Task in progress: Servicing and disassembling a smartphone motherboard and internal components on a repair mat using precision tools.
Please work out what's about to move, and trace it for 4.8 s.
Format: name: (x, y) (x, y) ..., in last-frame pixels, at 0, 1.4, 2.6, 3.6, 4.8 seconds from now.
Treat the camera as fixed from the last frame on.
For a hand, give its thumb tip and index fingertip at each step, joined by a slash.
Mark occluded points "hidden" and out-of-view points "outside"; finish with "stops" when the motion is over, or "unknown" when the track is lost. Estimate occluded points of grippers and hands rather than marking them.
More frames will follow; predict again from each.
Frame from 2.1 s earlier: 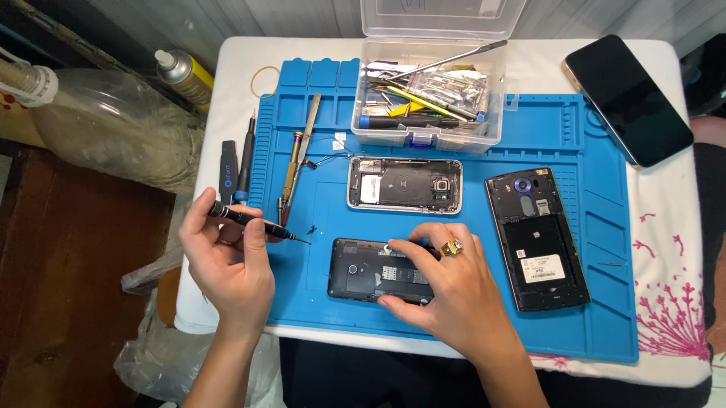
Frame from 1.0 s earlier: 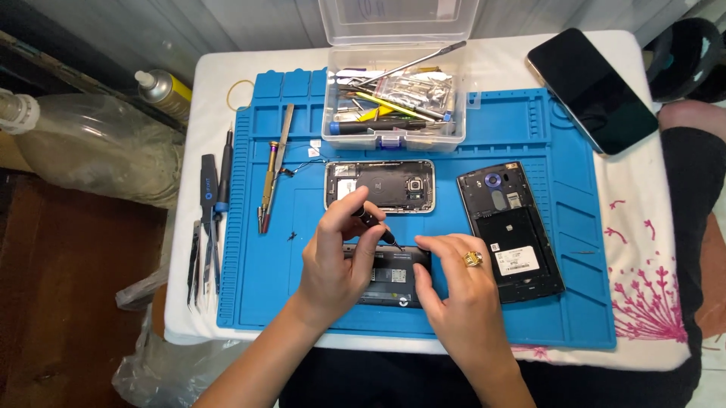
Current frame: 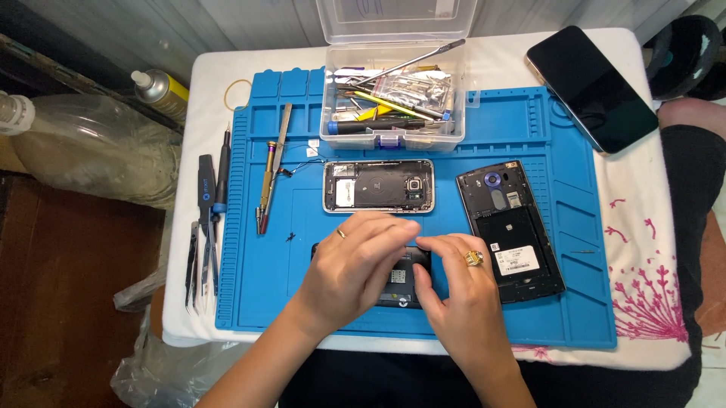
black precision screwdriver: hidden hidden (232, 229) (230, 233) (398, 221)
left hand: (402, 247)/(411, 228) (413, 245)/(419, 232) (232, 232)/(177, 202) (233, 234)/(180, 204) (407, 230)/(382, 182)
right hand: (419, 265)/(420, 242) (417, 266)/(417, 240) (387, 309)/(381, 260) (385, 310)/(380, 260) (406, 281)/(432, 226)

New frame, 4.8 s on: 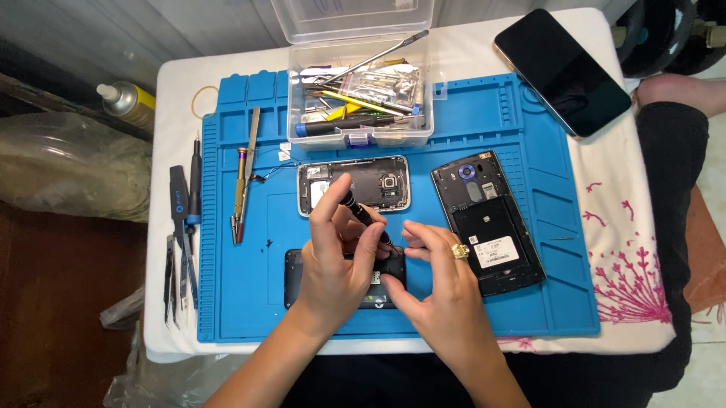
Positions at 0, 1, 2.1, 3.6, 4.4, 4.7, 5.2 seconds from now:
right hand: (384, 280)/(405, 223) (386, 281)/(405, 224) (404, 265)/(406, 229) (401, 265)/(404, 229) (400, 266)/(403, 230) stops

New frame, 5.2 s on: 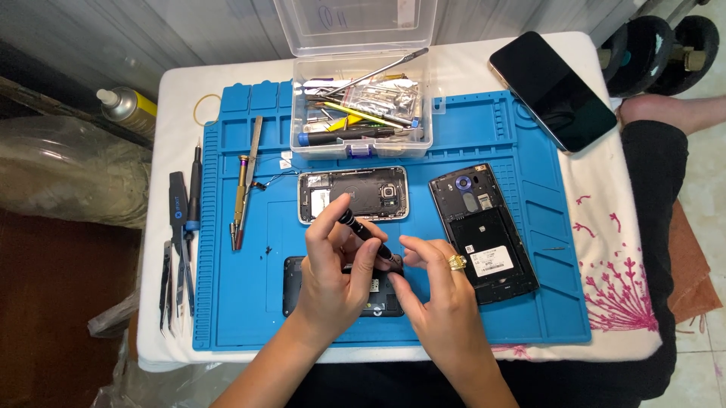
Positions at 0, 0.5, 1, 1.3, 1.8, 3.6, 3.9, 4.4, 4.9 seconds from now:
black precision screwdriver: (368, 238) (379, 249) hidden hidden hidden (229, 270) (325, 271) stops
left hand: (373, 246)/(348, 202) (383, 257)/(367, 228) (399, 261)/(411, 242) (420, 259)/(418, 241) (400, 259)/(423, 246) (234, 274)/(181, 249) (322, 272)/(285, 233) (331, 272)/(294, 235) (333, 276)/(298, 241)

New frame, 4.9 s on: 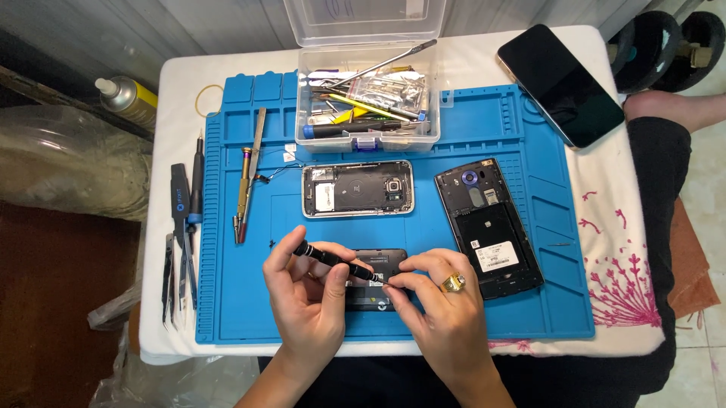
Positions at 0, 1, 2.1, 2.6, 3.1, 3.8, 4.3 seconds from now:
black precision screwdriver: (338, 264) (384, 271) hidden hidden hidden hidden hidden
left hand: (341, 268)/(306, 232) (390, 276)/(379, 260) (403, 264)/(416, 257) (408, 267)/(420, 265) (408, 266)/(418, 265) (405, 275)/(423, 266) (403, 278)/(409, 262)
right hand: (386, 285)/(396, 281) (387, 286)/(411, 247) stops

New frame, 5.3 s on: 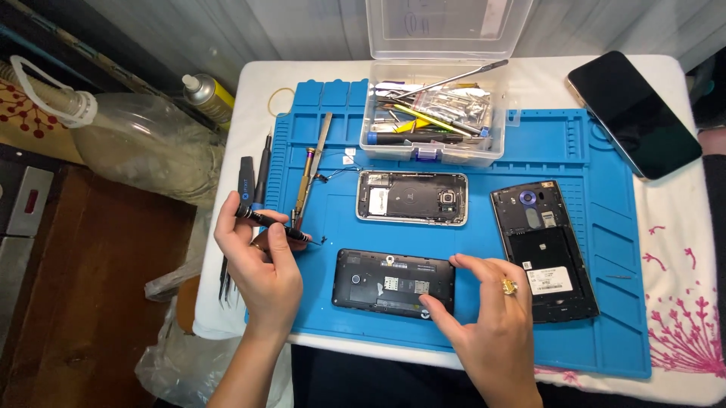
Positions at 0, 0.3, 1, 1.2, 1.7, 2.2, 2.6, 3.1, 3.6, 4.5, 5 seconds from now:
black precision screwdriver: (279, 227) (280, 227) (276, 228) (278, 233) (391, 259) (397, 260) (405, 275) hidden hidden hidden (419, 284)
white LED light bar: hidden hidden hidden hidden hidden hidden hidden hidden hidden (430, 79) (415, 86)
left hand: (275, 227)/(236, 197) (277, 226)/(239, 197) (273, 228)/(231, 200) (276, 233)/(233, 203) (392, 254)/(356, 216) (401, 260)/(367, 220) (410, 281)/(379, 244) (448, 301)/(443, 284) (469, 306)/(488, 302) (474, 302)/(494, 298) (431, 292)/(431, 258)
right hand: (428, 298)/(459, 257) (427, 298)/(458, 258) (427, 299)/(458, 259) (427, 296)/(444, 264) (430, 300)/(440, 283) (433, 297)/(443, 293) (430, 296)/(446, 286) (436, 293)/(456, 257) (431, 295)/(456, 258) (455, 286)/(455, 263) (484, 139)/(498, 90)

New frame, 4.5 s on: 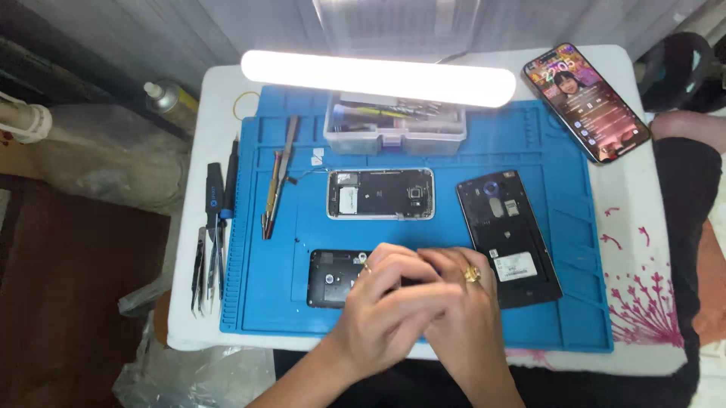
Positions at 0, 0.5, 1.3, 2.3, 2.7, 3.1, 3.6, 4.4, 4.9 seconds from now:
black precision screwdriver: hidden (383, 277) (367, 263) (349, 248) (322, 51) outside outside outside outside
white LED light bar: (378, 78) (365, 85) (357, 70) outside outside outside outside outside outside
left hand: (431, 291)/(449, 285) (395, 284)/(393, 252) (363, 255)/(355, 220) (346, 234)/(336, 194) outside outside outside outside outside
right hand: (422, 277)/(420, 255) (440, 134)/(450, 87) (458, 99)/(469, 50) outside outside outside outside outside outside

